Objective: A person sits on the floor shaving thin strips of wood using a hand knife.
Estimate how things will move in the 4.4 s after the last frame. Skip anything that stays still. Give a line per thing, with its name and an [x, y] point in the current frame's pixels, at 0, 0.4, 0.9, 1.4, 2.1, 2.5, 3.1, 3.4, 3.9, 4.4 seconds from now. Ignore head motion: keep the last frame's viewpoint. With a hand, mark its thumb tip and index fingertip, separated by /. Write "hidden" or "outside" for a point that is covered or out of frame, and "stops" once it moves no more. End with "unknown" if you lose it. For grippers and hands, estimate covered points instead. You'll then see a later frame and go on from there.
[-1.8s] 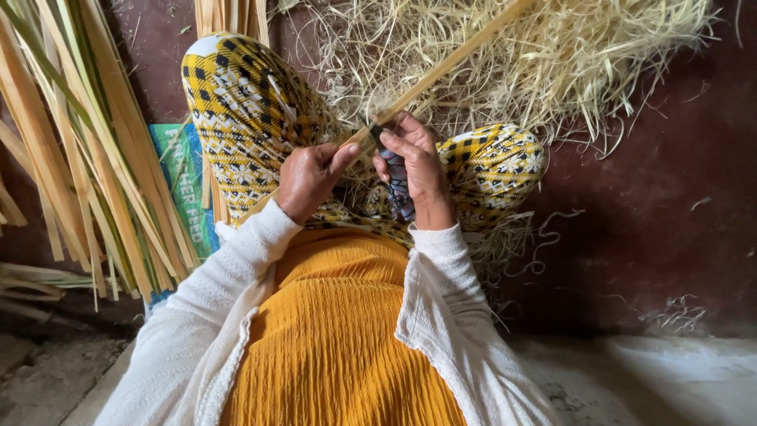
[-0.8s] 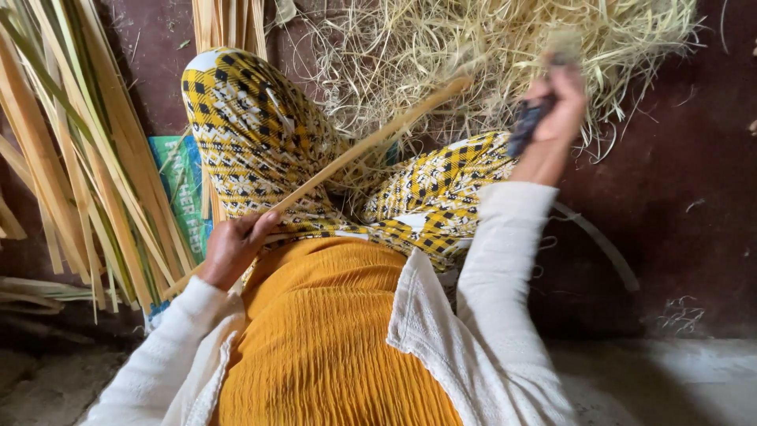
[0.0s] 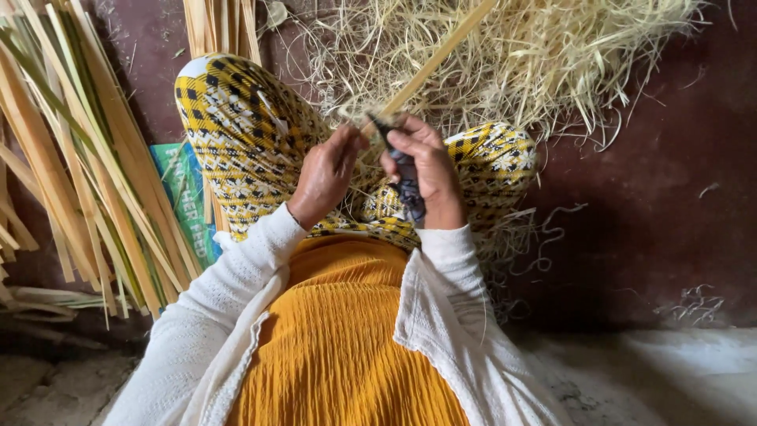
knife with dark cloth-wrapped handle: [401, 168] [390, 175] [424, 154] [463, 113] [439, 156] [394, 173] [432, 145] [451, 128] [542, 96] [384, 172]
thin yellowish wood strip: [396, 104] [380, 113] [396, 118] [395, 123] [390, 93] [406, 109] [382, 132] [363, 148] [312, 147] [380, 111]
left hand: [359, 139]/[367, 140] [353, 140]/[361, 141] [351, 163]/[359, 164] [329, 194]/[334, 194] [325, 162]/[329, 164] [347, 161]/[347, 160] [327, 185]/[330, 185] [311, 199]/[312, 197] [273, 209]/[276, 201] [346, 146]/[349, 151]
right hand: [391, 133]/[389, 126] [376, 141]/[371, 136] [410, 112]/[413, 108] [464, 75]/[463, 47] [429, 115]/[422, 83] [379, 144]/[375, 133] [418, 110]/[417, 102] [441, 94]/[440, 80] [558, 49]/[561, 27] [366, 144]/[364, 130]

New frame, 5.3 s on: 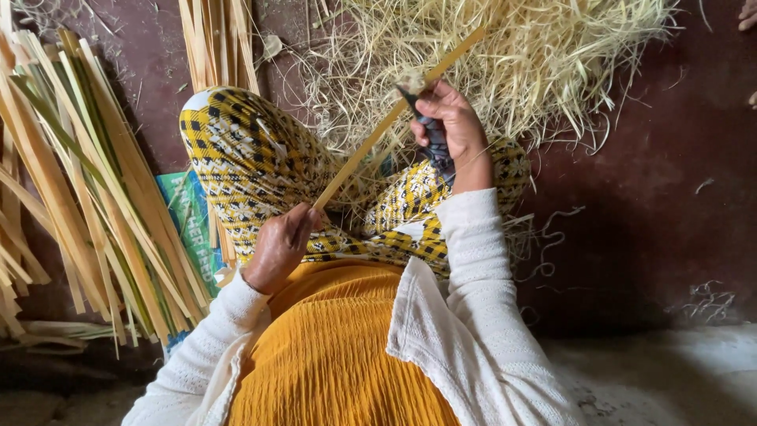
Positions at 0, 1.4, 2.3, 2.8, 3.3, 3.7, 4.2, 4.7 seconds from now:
knife with dark cloth-wrapped handle: [433, 133] [409, 151] [494, 89] [484, 110] [403, 132] [394, 121] [394, 108] [391, 107]
thin yellowish wood strip: [356, 157] [365, 136] [323, 179] [281, 126] [361, 142] [354, 127] [251, 121] [75, 172]
left hand: [317, 215]/[318, 225] [336, 187]/[339, 188] [279, 234]/[290, 237] [269, 180]/[287, 195] [321, 195]/[324, 187] [284, 218]/[292, 209] [245, 192]/[257, 180] [130, 232]/[121, 213]
right hand: [415, 99]/[423, 90] [393, 117]/[392, 110] [508, 48]/[512, 38] [512, 60]/[514, 67] [389, 85]/[400, 84] [397, 58]/[397, 68] [404, 47]/[401, 60] [399, 58]/[391, 69]

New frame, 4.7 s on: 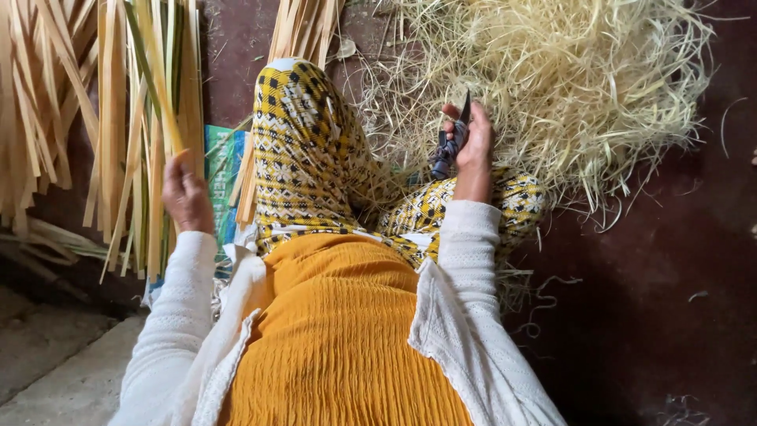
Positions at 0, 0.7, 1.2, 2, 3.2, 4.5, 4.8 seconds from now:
knife with dark cloth-wrapped handle: [455, 136] [460, 140] [448, 133] [446, 148] [447, 148] [441, 149] [439, 151]
thin yellowish wood strip: [162, 101] [137, 112] stops
bundle of tan wood strips: [295, 50] [295, 50] [295, 50] [291, 67] stops
left hand: [187, 170]/[187, 150] [278, 135]/[264, 107] [311, 133]/[288, 99] [278, 116]/[267, 96] [294, 110]/[279, 106] [283, 104]/[285, 95] [281, 94]/[283, 85]
right hand: [478, 96]/[466, 103] [476, 101]/[479, 105] [460, 92]/[460, 94] [453, 106]/[455, 114] [451, 110]/[457, 116] [449, 118]/[453, 115] [444, 121]/[449, 116]

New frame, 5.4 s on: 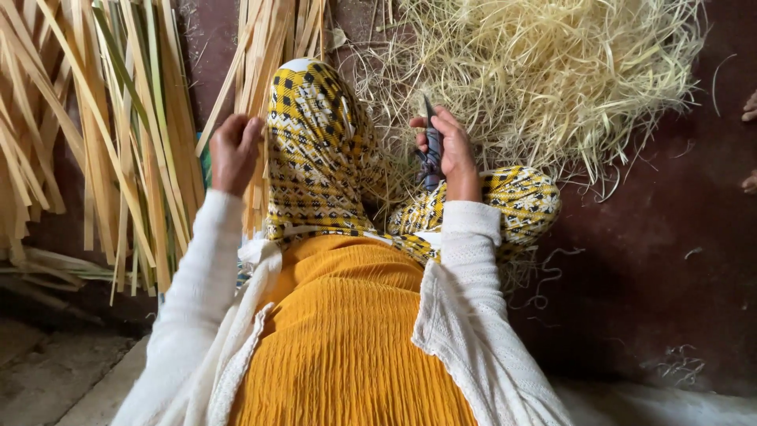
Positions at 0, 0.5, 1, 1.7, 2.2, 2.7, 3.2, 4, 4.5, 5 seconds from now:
knife with dark cloth-wrapped handle: [432, 143] [460, 150] [447, 163] [428, 171] [427, 169] [429, 168] [442, 165] [522, 146] [410, 177] [414, 177]
thin tan wood strip: [253, 89] [395, 130] [449, 111] [439, 113] [441, 115] [445, 119] [449, 122] [402, 123] [418, 120] [417, 127]
left hand: [258, 122]/[261, 128] [327, 183]/[337, 180] [410, 126]/[424, 126] [412, 134]/[422, 120] [422, 146]/[424, 127] [431, 147]/[422, 134] [413, 151]/[408, 144] [369, 160]/[379, 160] [413, 153]/[412, 151] [405, 154]/[397, 156]
right hand: [432, 113]/[430, 107] [460, 118]/[450, 79] [447, 134]/[439, 126] [426, 148]/[431, 115] [431, 144]/[431, 121] [435, 144]/[430, 131] [447, 140]/[444, 128] [545, 112]/[555, 83] [412, 149]/[413, 121] [409, 148]/[418, 129]

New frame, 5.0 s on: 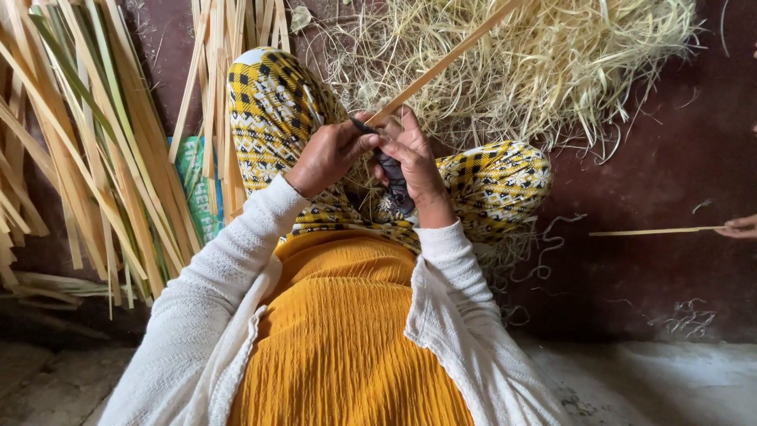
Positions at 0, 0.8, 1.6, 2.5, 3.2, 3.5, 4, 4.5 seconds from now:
knife with dark cloth-wrapped handle: [388, 166] [391, 161] [393, 166] [487, 126] [391, 168] [394, 165] [418, 151] [505, 112]
thin tan wood strip: [386, 111] [384, 115] [381, 119] [348, 152] [380, 115] [385, 111] [377, 130] [343, 148]
left hand: [377, 141]/[370, 143] [382, 135]/[356, 156] [378, 140]/[364, 147] [342, 164]/[337, 173] [381, 137]/[371, 146] [384, 134]/[376, 147] [367, 145]/[357, 168] [339, 170]/[329, 185]
right hand: [378, 136]/[386, 113] [386, 131]/[385, 116] [382, 138]/[383, 122] [500, 87]/[504, 58] [383, 139]/[384, 122] [388, 138]/[389, 129] [414, 117]/[417, 115] [527, 80]/[532, 70]

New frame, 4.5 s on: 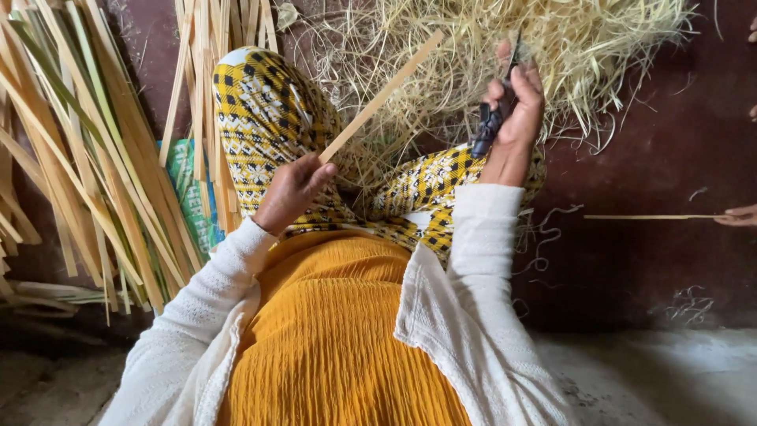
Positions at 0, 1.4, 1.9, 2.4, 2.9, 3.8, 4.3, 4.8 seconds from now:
knife with dark cloth-wrapped handle: [497, 104] [496, 108] [389, 170] [429, 142] [517, 114] [392, 172] stops
thin tan wood strip: [335, 147] [336, 163] [366, 131] [356, 152] [339, 145] [376, 116] [376, 120] [378, 112]
left hand: [332, 169]/[323, 184] [327, 171]/[333, 184] [356, 140]/[363, 144] [344, 158]/[351, 174] [329, 166]/[335, 147] [376, 136]/[376, 147] [377, 136]/[367, 151] [376, 133]/[368, 149]
right hand: [517, 70]/[522, 60] [502, 69]/[502, 36] [376, 141]/[376, 134] [417, 110]/[422, 101] [530, 75]/[537, 43] [383, 136]/[386, 106] [379, 139]/[384, 125] [379, 133]/[382, 119]

